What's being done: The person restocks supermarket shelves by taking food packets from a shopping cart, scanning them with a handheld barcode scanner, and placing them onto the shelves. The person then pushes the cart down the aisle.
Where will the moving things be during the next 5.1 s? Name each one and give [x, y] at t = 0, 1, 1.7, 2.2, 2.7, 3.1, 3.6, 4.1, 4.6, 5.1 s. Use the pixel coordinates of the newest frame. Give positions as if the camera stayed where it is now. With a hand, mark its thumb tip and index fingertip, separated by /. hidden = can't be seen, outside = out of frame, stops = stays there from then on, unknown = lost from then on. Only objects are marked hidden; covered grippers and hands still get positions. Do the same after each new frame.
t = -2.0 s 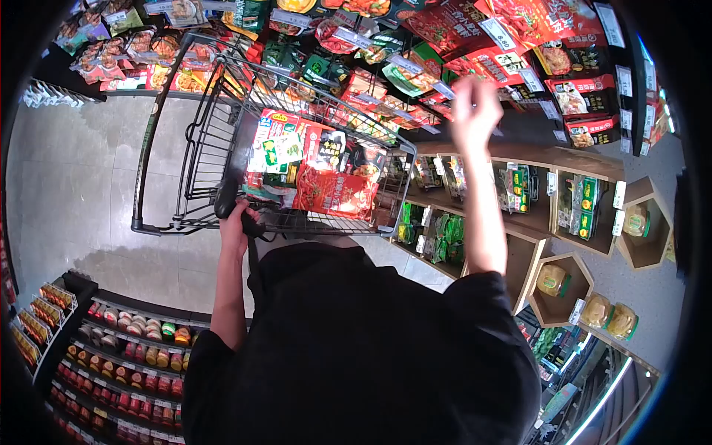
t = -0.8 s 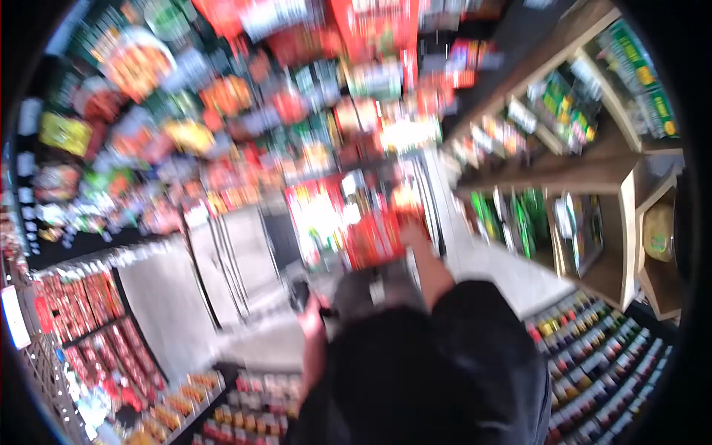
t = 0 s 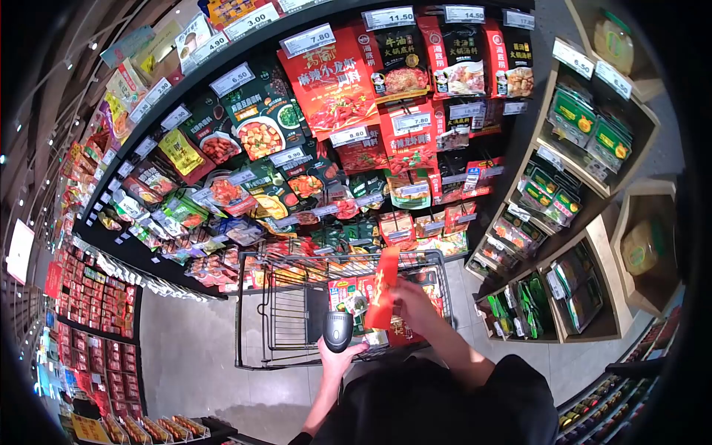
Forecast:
black handheld barcode scanner: [337, 329] [311, 439] outside outside outside outside [293, 432] [295, 402] [297, 371] [294, 350]
orange-red spicy crayfish seasoning packet: [384, 288] [328, 390] [337, 415] [359, 395] [333, 431] [327, 428] [277, 432] [283, 403] [281, 329] [340, 299]
left hand: [361, 340]/[349, 331] [336, 440]/[324, 431] outside outside outside outside outside/[293, 438] [299, 421]/[304, 404] [316, 374]/[312, 367] [319, 352]/[312, 349]
right hand: [393, 288]/[387, 288] [328, 444]/[323, 421] [369, 429]/[332, 419] unknown

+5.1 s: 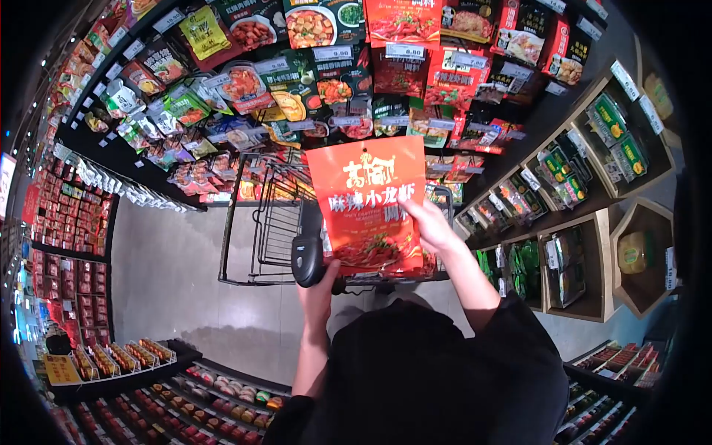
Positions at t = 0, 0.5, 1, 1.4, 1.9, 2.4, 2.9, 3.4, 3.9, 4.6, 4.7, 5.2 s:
black handheld barcode scanner: [308, 259] [324, 264] [290, 288] [295, 286] [300, 280] [302, 281] [304, 282] [306, 280] [306, 280] [304, 281] [300, 281] [316, 249]
orange-red spicy crayfish seasoning packet: [370, 207] [390, 185] [419, 20] [413, 12] [405, 8] [403, 5] [404, 1] [411, 3] [403, 3] [406, 1] [410, 0] [423, 2]
left hand: [337, 265]/[328, 260] [348, 269]/[345, 269] [313, 288]/[308, 291] [318, 286]/[313, 288] [323, 281]/[317, 283] [325, 283]/[319, 283] [328, 283]/[323, 284] [328, 282]/[324, 283] [331, 282]/[324, 284] [325, 282]/[319, 282] [321, 285]/[316, 285] [330, 253]/[326, 252]
right hand: [403, 199]/[389, 190] [410, 174]/[407, 167] [440, 10]/[438, 9] outside outside outside outside outside outside outside outside outside

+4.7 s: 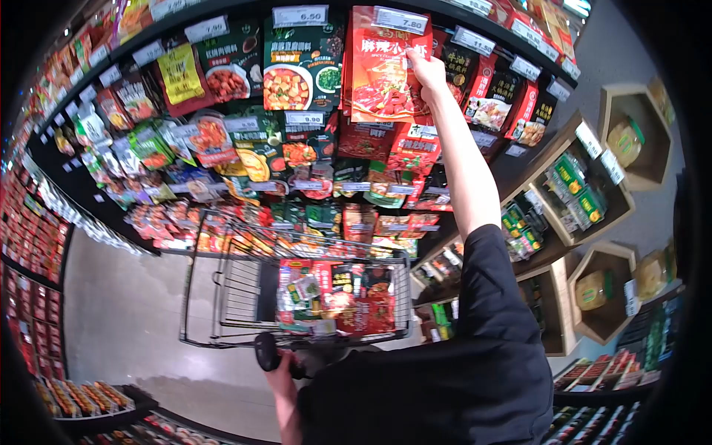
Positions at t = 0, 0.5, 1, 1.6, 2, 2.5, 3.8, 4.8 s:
black handheld barcode scanner: [267, 350] [279, 316] [288, 297] [299, 296] [298, 295] [297, 295] [289, 297] [285, 298]
orange-red spicy crayfish seasoning packet: [389, 68] [427, 67] [435, 71] [442, 68] [449, 64] [450, 66] [452, 63] [448, 73]
left hand: [289, 353]/[283, 353] [294, 321]/[290, 319] [298, 302]/[296, 301] [308, 302]/[307, 301] [306, 302]/[306, 302] [306, 301]/[305, 301] [296, 303]/[296, 302] [293, 305]/[293, 304]
right hand: [407, 50]/[406, 53] [410, 46]/[415, 49] [402, 54]/[407, 59] [411, 54]/[415, 64] [417, 52]/[420, 62] [416, 49]/[423, 58] [419, 44]/[429, 53] [418, 55]/[426, 63]

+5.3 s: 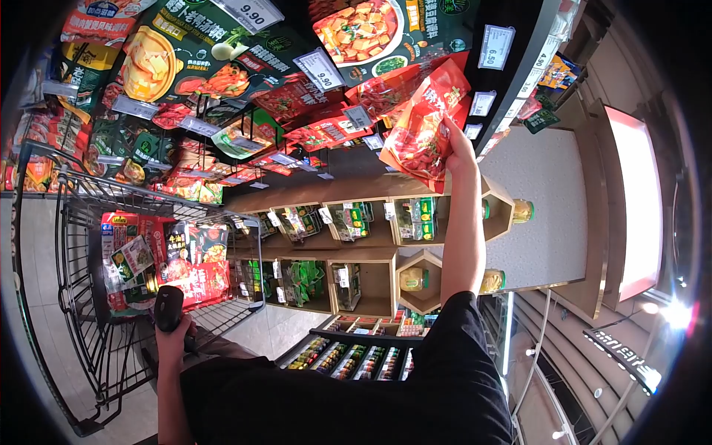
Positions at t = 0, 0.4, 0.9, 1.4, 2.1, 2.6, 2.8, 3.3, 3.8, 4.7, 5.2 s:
black handheld barcode scanner: [168, 308] [163, 312] [161, 315] [159, 323] [166, 348] [173, 354] [168, 349] [167, 349] [165, 341] [175, 340] [175, 339]
orange-red spicy crayfish seasoning packet: [428, 122] [429, 121] [412, 104] [417, 93] hidden hidden hidden [402, 111] stops
left hand: [188, 318]/[182, 314] [182, 320]/[178, 317] [179, 324]/[176, 321] [180, 331]/[176, 330] [184, 343]/[183, 342] [183, 343]/[185, 344] [175, 343]/[183, 346] [172, 341]/[176, 343] [172, 337]/[176, 339] [187, 338]/[185, 337] [187, 338]/[187, 339]
right hand: [444, 115]/[436, 118] [444, 113]/[436, 114] [433, 97]/[419, 99] [385, 114]/[398, 118] [383, 130]/[389, 129] [247, 313]/[245, 310] [241, 310]/[240, 310] [249, 315]/[246, 314] [256, 312]/[252, 308] [215, 271]/[211, 260] [217, 278]/[213, 269]

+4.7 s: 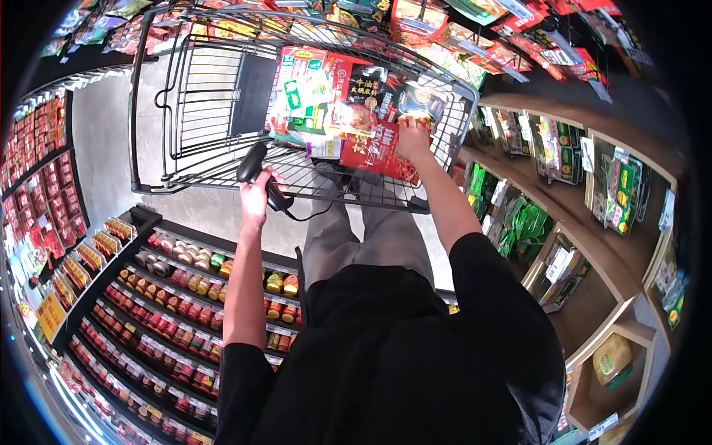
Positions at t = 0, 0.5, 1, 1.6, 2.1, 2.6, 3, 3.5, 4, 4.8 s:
black handheld barcode scanner: [253, 162] [255, 163] [252, 158] [231, 133] [207, 147] [229, 127] [244, 162] [383, 200] [412, 209] [418, 222]
red thirteen-spice crayfish seasoning packet: [377, 150] [375, 151] [355, 135] hidden hidden hidden hidden hidden hidden hidden
left hand: [269, 169]/[270, 167] [270, 169]/[273, 172] [271, 167]/[274, 172] [254, 164]/[263, 129] [238, 185]/[241, 147] [250, 157]/[253, 129] [285, 190]/[284, 156] [415, 233]/[408, 191] [438, 236]/[425, 198] [448, 249]/[438, 208]
right hand: [402, 137]/[404, 123] [401, 147]/[404, 135] [383, 163]/[388, 156] [371, 205]/[368, 162] [344, 203]/[338, 152] [350, 185]/[324, 145] [448, 222]/[392, 180] [514, 222]/[484, 218] [523, 216]/[499, 218] [524, 224]/[496, 213]

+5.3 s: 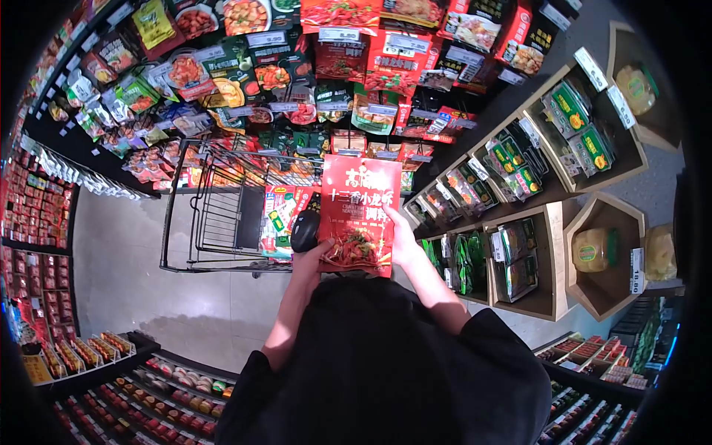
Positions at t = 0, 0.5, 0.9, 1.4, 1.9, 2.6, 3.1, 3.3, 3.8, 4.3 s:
black handheld barcode scanner: [305, 230] [260, 231] [256, 229] [251, 254] [251, 257] [254, 262] [257, 263] [258, 260] [252, 258] [251, 250]
red thirteen-spice crayfish seasoning packet: [340, 58] [340, 58] [340, 58] [353, 97] [350, 68] [345, 70] [346, 58] [347, 56] [337, 59] [337, 59]
left hand: [330, 241]/[325, 231] [279, 241]/[276, 225] [269, 236]/[266, 228] [260, 255]/[264, 253] [261, 258]/[264, 255] [262, 262]/[263, 258] [266, 263]/[267, 258] [266, 261]/[268, 257] [264, 258]/[266, 254] [262, 250]/[267, 251]
right hand: [386, 205]/[362, 208] [313, 215]/[312, 213] [304, 204]/[310, 202] [341, 99]/[348, 102] [333, 71]/[340, 75] [338, 68]/[344, 75] [351, 56]/[353, 63] [357, 60]/[360, 63] [327, 191]/[328, 193] [321, 222]/[321, 222]

